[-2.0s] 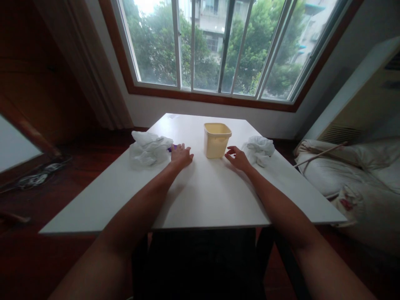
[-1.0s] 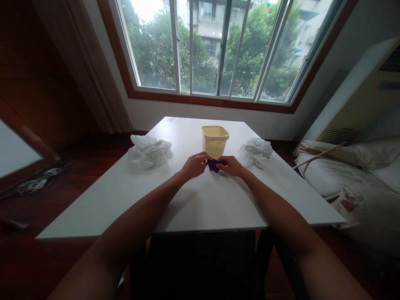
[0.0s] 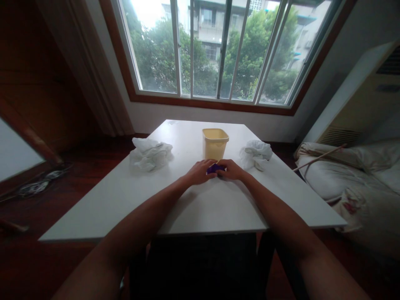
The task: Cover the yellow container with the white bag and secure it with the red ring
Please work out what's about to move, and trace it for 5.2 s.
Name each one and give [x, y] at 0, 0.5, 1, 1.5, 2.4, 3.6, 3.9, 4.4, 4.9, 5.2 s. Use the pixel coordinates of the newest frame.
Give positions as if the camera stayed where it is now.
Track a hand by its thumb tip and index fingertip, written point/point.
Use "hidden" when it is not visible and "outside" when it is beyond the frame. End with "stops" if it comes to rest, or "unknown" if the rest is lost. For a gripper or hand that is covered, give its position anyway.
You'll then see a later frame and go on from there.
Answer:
small purple cloth: [216, 168] [215, 169] [216, 165] [217, 164] [215, 158] [250, 146] [220, 160] [217, 165] [220, 165] [222, 165]
yellow plastic container: [215, 144] [215, 144] [215, 144] [215, 144] [216, 143] [211, 154] [213, 159] [215, 161] [220, 161] [219, 160]
left hand: [216, 175]/[217, 162] [210, 170]/[211, 169] [208, 171]/[211, 170] [210, 173]/[210, 172] [208, 162]/[208, 157] [205, 168]/[201, 141] [207, 167]/[207, 144] [211, 168]/[214, 148] [213, 169]/[220, 152] [212, 168]/[219, 148]
right hand: [218, 172]/[215, 170] [220, 171]/[217, 170] [221, 162]/[219, 161] [222, 159]/[221, 157] [223, 153]/[221, 150] [246, 147]/[249, 154] [220, 166]/[226, 169] [214, 171]/[211, 174] [210, 172]/[207, 172] [217, 174]/[215, 177]

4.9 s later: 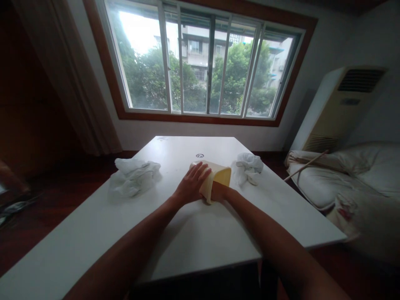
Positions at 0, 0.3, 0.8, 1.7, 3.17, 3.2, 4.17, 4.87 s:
small purple cloth: [212, 184] [213, 184] [209, 190] [207, 191] [212, 172] [212, 172] hidden [210, 181]
left hand: [205, 189]/[211, 170] [203, 188]/[209, 166] [205, 188]/[206, 165] [203, 187]/[200, 163] [205, 187]/[204, 165] [205, 187]/[205, 165] [206, 187]/[205, 164] [204, 186]/[203, 162]
right hand: [202, 192]/[199, 193] [209, 195]/[207, 198] [207, 195]/[203, 197] [202, 214]/[199, 196] [230, 159]/[201, 167] [231, 159]/[202, 166] unknown

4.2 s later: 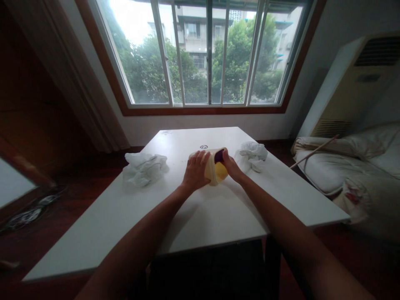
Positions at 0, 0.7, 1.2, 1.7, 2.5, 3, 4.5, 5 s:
small purple cloth: hidden [215, 169] hidden hidden [215, 165] [215, 158] [226, 158] [226, 158]
yellow plastic container: [211, 166] [211, 164] [217, 170] [218, 169] [210, 166] [202, 158] [194, 161] [204, 158]
left hand: [211, 175]/[209, 153] [209, 174]/[206, 151] [210, 178]/[212, 156] [212, 179]/[215, 158] [206, 175]/[205, 151] [199, 171]/[191, 146] [200, 168]/[181, 145] [201, 165]/[193, 158]

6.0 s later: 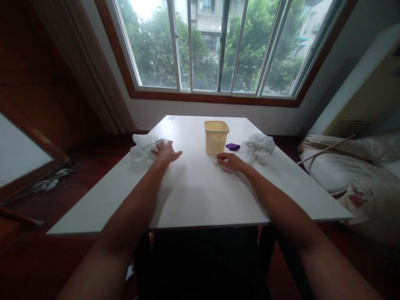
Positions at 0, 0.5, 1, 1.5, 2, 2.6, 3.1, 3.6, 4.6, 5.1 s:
white plastic bag: [149, 151] [176, 155] [203, 162] [204, 155] [205, 161] [203, 163] [205, 151] [203, 149] [199, 146] [195, 154]
left hand: [182, 152]/[172, 143] [186, 150]/[184, 150] [213, 166]/[213, 151] [183, 143]/[182, 143] [190, 140]/[190, 138] [180, 145]/[183, 141] [170, 141]/[170, 137] [171, 137]/[173, 141] [169, 138]/[169, 130] [174, 142]/[177, 136]
right hand: [218, 161]/[216, 158] [217, 163]/[215, 158] [219, 158]/[217, 158] [233, 149]/[231, 150] [230, 146]/[230, 149] [233, 159]/[230, 157] [242, 143]/[243, 143] [245, 150]/[240, 149] [236, 151]/[236, 146] [229, 149]/[227, 146]

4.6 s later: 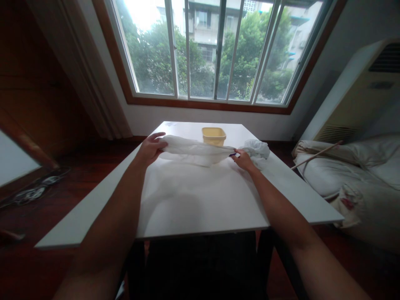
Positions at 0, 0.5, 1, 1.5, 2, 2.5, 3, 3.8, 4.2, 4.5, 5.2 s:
white plastic bag: [196, 152] [193, 160] [192, 159] [206, 161] [209, 159] [204, 169] [212, 164] [212, 169] [213, 171] [212, 171] [215, 164]
left hand: [166, 144]/[167, 136] [172, 148]/[175, 142] [209, 165]/[216, 154] [190, 164]/[190, 160] [173, 148]/[174, 151] [199, 162]/[200, 158] [193, 164]/[192, 164] [196, 172]/[189, 155] [196, 173]/[191, 157] [196, 173]/[191, 157] [183, 156]/[182, 157]
right hand: [232, 156]/[232, 151] [225, 154]/[223, 151] [211, 164]/[209, 152] [230, 151]/[228, 148] [251, 144]/[251, 144] [210, 172]/[209, 164] [240, 147]/[239, 146] [238, 148]/[235, 145] [238, 148]/[236, 146] [231, 155]/[229, 157] [244, 146]/[243, 145]

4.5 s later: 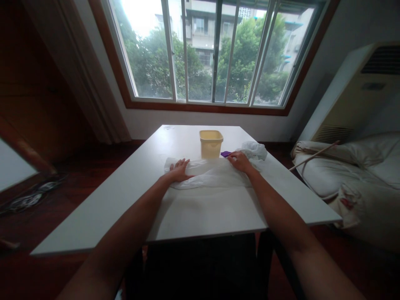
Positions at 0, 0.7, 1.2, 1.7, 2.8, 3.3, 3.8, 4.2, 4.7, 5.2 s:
yellow plastic container: [211, 145] [211, 145] [211, 145] [211, 145] [212, 145] [208, 150] [212, 163] [216, 165] [204, 156] [202, 151]
white plastic bag: [211, 174] [213, 167] [210, 169] [219, 161] [229, 161] [229, 161] [236, 176] [233, 175] [230, 172] [228, 167]
left hand: [195, 177]/[189, 160] [182, 159]/[180, 160] [196, 159]/[199, 157] [193, 144]/[192, 141] [211, 149]/[200, 131] [204, 166]/[195, 137] [209, 176]/[217, 156] [213, 180]/[221, 159] [203, 169]/[201, 144] [203, 167]/[195, 140]
right hand: [229, 157]/[228, 160] [241, 148]/[241, 148] [206, 172]/[210, 148] [220, 156]/[218, 155] [237, 144]/[233, 152] [232, 145]/[231, 146] [209, 166]/[206, 167] unknown

